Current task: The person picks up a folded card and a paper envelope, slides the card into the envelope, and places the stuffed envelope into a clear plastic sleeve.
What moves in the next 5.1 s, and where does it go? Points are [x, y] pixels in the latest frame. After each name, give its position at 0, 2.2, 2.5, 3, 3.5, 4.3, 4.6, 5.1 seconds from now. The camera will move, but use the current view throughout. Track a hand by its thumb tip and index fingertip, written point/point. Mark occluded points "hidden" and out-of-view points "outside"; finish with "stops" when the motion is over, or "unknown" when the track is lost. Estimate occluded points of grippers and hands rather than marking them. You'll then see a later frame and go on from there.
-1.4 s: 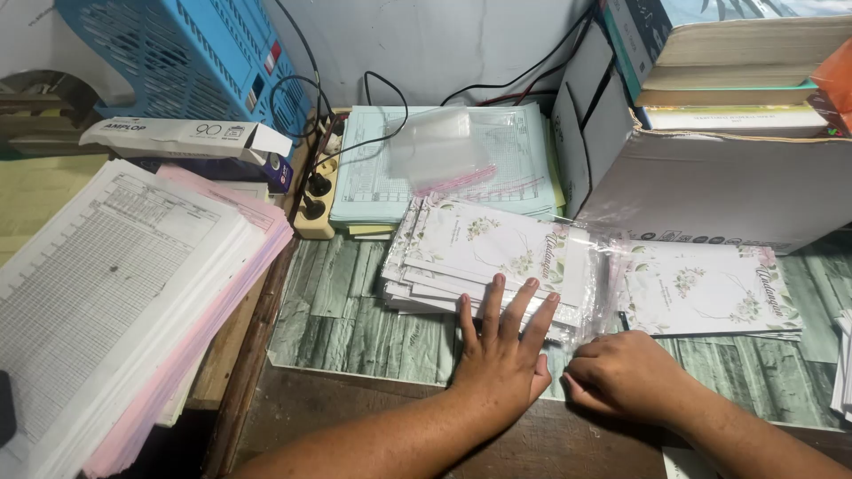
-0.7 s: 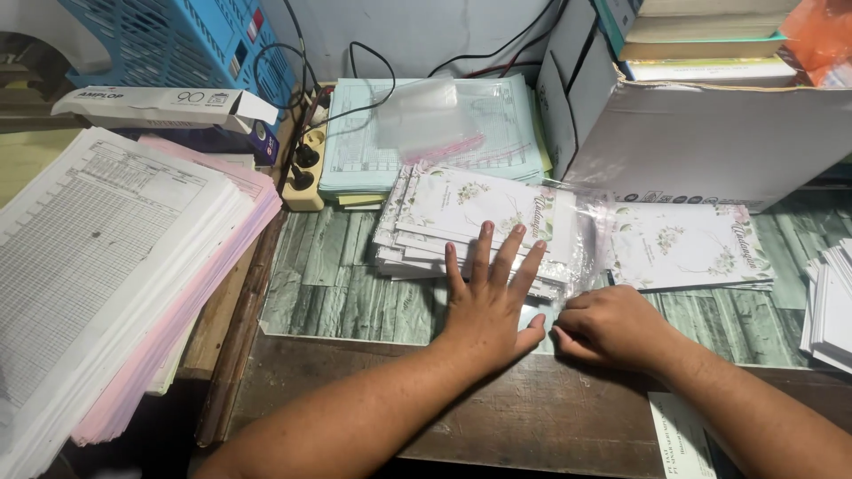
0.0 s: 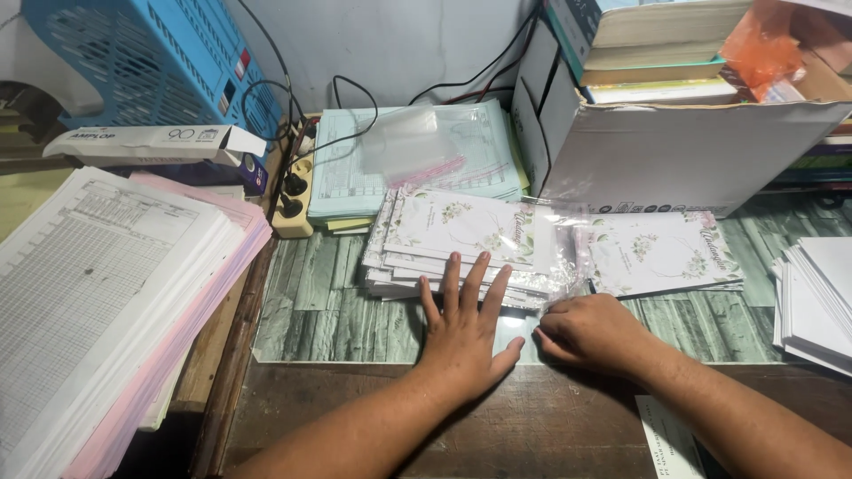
white paper envelope: [828, 283] [744, 254] [494, 367] [470, 362] [467, 379] [497, 365] [483, 364] [494, 296]
left hand: [518, 342]/[508, 269] [473, 316]/[470, 263] [473, 315]/[502, 316] [452, 335]/[487, 326] [474, 356]/[507, 328] [447, 301]/[458, 279] [431, 293]/[453, 297] [463, 301]/[455, 254]
right hand: [539, 337]/[560, 341] [773, 321]/[763, 271] [518, 419]/[487, 391] [528, 322]/[520, 299] [530, 340]/[515, 312] [542, 348]/[531, 324] [524, 351]/[514, 360] [533, 329]/[547, 312]

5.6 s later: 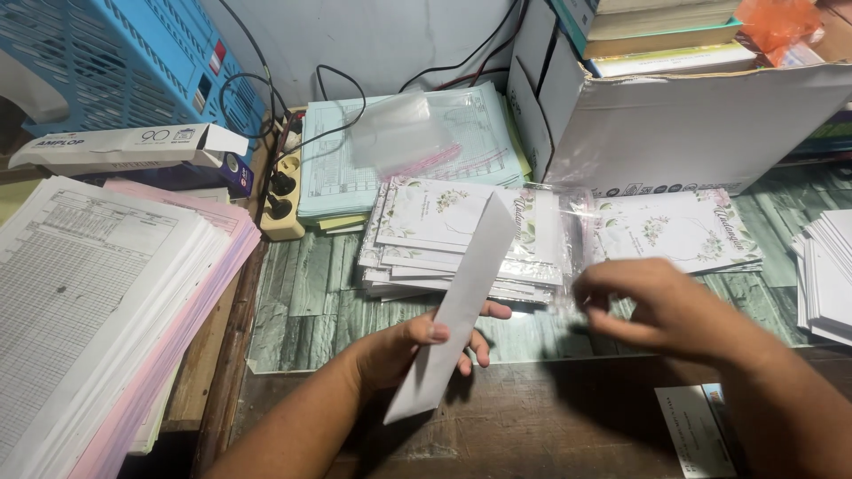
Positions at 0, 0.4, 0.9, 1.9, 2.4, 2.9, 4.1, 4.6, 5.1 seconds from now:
white paper envelope: [455, 309] [451, 303] [448, 301] [418, 324] [437, 335] [482, 322] [458, 280] [458, 282] [524, 317]
folded floral invitation card: [672, 232] [670, 234] [650, 195] [515, 302] [512, 333] [590, 320] [588, 252] [538, 273] [529, 301]
left hand: [446, 336]/[504, 316] [440, 322]/[504, 314] [408, 275]/[486, 326] [371, 296]/[450, 292] [425, 294]/[477, 299] [458, 302]/[469, 266] [438, 273]/[439, 241] [435, 280]/[440, 250] [450, 320]/[494, 275]
right hand: [588, 317]/[576, 310] [647, 285]/[628, 236] [702, 197]/[693, 182] [527, 364]/[525, 353] [532, 353]/[512, 294] [635, 330]/[612, 316] [601, 304]/[568, 228] [614, 299]/[554, 226] [560, 351]/[525, 253]

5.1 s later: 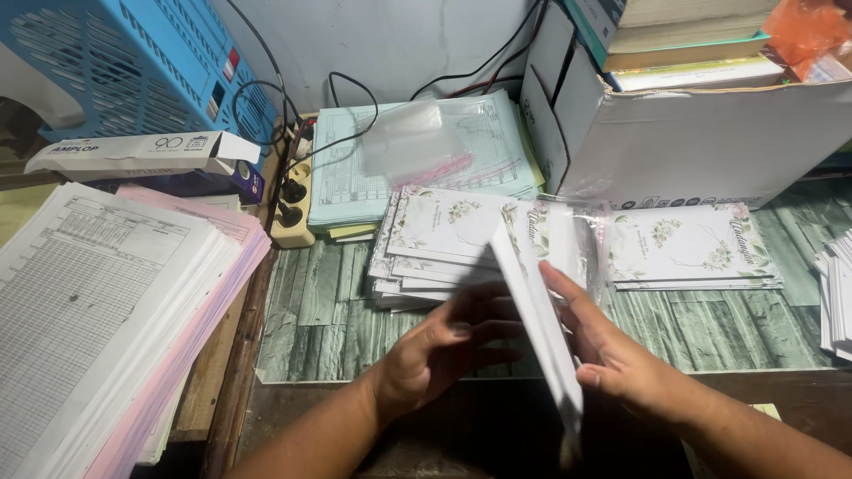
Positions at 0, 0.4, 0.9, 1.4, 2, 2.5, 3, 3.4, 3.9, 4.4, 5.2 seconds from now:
white paper envelope: [539, 333] [564, 318] [544, 291] [604, 321] [619, 309] [622, 326] [596, 325] [688, 343] [693, 361] [695, 363] [688, 350]
folded floral invitation card: [546, 319] [533, 316] [488, 286] [462, 321] [474, 318] [493, 323] [482, 335] [478, 337] [500, 355] stops
left hand: [464, 335]/[508, 288] [490, 315]/[486, 292] [463, 288]/[469, 286] [489, 321]/[431, 240] [495, 343]/[461, 245] [513, 361]/[493, 246] [511, 366]/[478, 251] [506, 349]/[473, 250] [532, 386]/[491, 267] [535, 396]/[497, 269] [501, 360]/[496, 272]
right hand: [578, 371]/[539, 265] [606, 336]/[639, 348] [566, 306]/[563, 303] [612, 308]/[597, 291] [606, 258]/[602, 280] [594, 279]/[592, 301] [597, 302]/[553, 265] [628, 286]/[581, 312] [604, 297]/[555, 264] [608, 296]/[557, 266] [624, 284]/[583, 301]

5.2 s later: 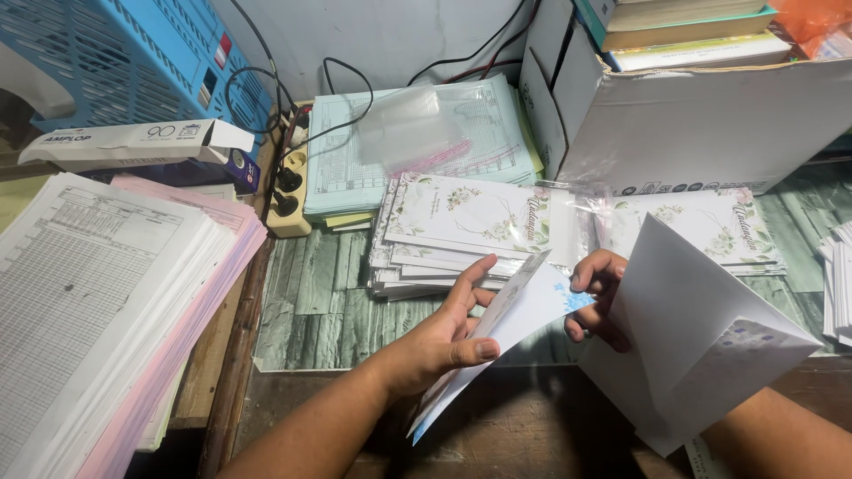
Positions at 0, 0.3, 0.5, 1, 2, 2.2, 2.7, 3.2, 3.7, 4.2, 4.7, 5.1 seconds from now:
white paper envelope: [686, 335] [640, 338] [644, 330] [549, 283] [506, 299] [505, 299] [503, 299] [504, 299] [502, 297] [521, 304] [503, 381] [502, 373]
folded floral invitation card: [495, 339] [491, 338] [476, 321] [456, 314] [495, 313] [494, 314] [494, 310] [495, 309] [495, 308] [515, 316] [506, 393] [502, 385]
left hand: [495, 346]/[493, 258] [459, 308]/[497, 262] [438, 288]/[467, 250] [440, 296]/[447, 230] [475, 307]/[469, 254] [475, 306]/[467, 249] [473, 303]/[457, 245] [474, 304]/[457, 243] [477, 306]/[459, 242] [499, 319]/[483, 249] [393, 142]/[405, 125] [397, 150]/[409, 160]
right hand: [622, 269]/[581, 287] [606, 271]/[573, 282] [596, 272]/[571, 258] [590, 274]/[600, 271] [557, 303]/[556, 280] [554, 304]/[556, 283] [554, 304]/[551, 281] [555, 302]/[553, 281] [552, 302]/[552, 281] [543, 313]/[535, 278] [528, 393]/[503, 372] [527, 391]/[497, 364]

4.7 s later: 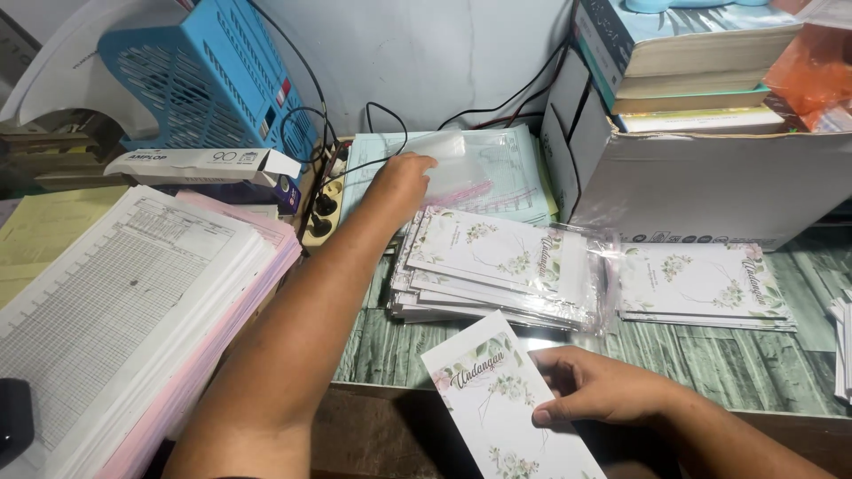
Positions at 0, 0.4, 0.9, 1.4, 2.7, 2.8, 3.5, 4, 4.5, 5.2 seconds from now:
white paper envelope: [509, 406] [507, 398] [509, 395] [507, 396] [574, 338] [606, 320] [585, 355] [580, 351] [615, 353] [591, 357]
folded floral invitation card: [510, 418] [507, 410] [508, 407] [506, 408] [572, 354] [603, 335] [584, 370] [579, 366] [614, 368] [592, 371]
clear plastic sleeve: [446, 166] [451, 164] [453, 153] [442, 152] [494, 130] [507, 165] [540, 306] [512, 283] [532, 327] [512, 337]
left hand: [422, 178]/[434, 164] [425, 185]/[436, 194] [423, 133]/[442, 114] [432, 115]/[437, 105] [427, 124]/[436, 104] [466, 217]/[482, 202] [529, 403]/[543, 383] [476, 304]/[474, 314] [471, 293]/[506, 301] [463, 291]/[476, 281]
right hand: [531, 419]/[509, 397] [530, 417]/[503, 390] [525, 412]/[520, 393] [524, 410]/[516, 391] [588, 347]/[568, 325] [618, 329]/[601, 304] [609, 346]/[573, 335] [601, 337]/[564, 326] [624, 347]/[593, 342] [612, 342]/[587, 334]

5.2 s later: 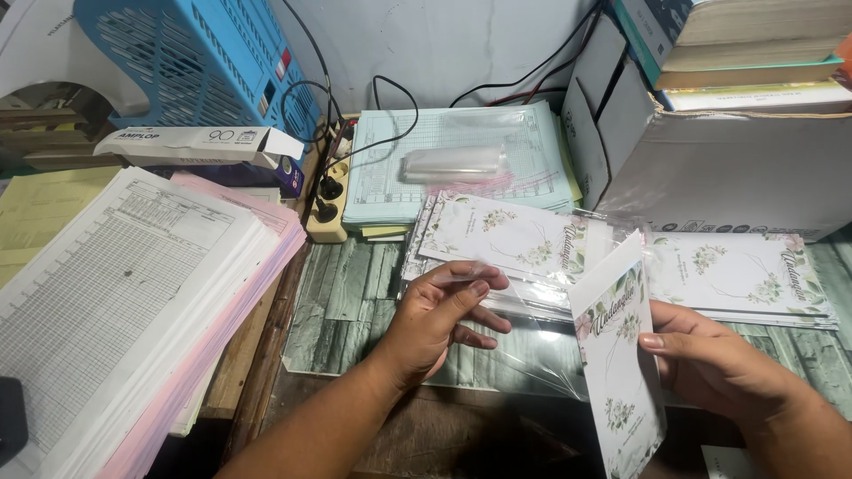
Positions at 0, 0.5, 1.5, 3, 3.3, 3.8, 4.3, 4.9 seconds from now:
white paper envelope: [618, 357] [619, 348] [645, 287] [553, 430] [569, 395] [589, 340] [662, 285] [599, 205]
folded floral invitation card: [619, 371] [622, 364] [641, 298] [564, 438] [573, 407] [590, 357] [660, 302] [596, 222]
clear plastic sleeve: [539, 339] [519, 367] [470, 432] [479, 379] [464, 398] [492, 394] [513, 399] [504, 414]
left hand: [484, 287]/[497, 275] [478, 273]/[486, 280] [540, 359]/[532, 366] [515, 310]/[505, 301] [510, 314]/[505, 297] [513, 316]/[511, 298] [519, 332]/[516, 310] [527, 351]/[524, 320]
right hand: [643, 342]/[613, 332] [648, 335]/[616, 317] [670, 288]/[659, 253] [577, 418]/[542, 409] [591, 381]/[552, 343] [621, 332]/[596, 308] [697, 281]/[682, 255] [635, 217]/[607, 192]

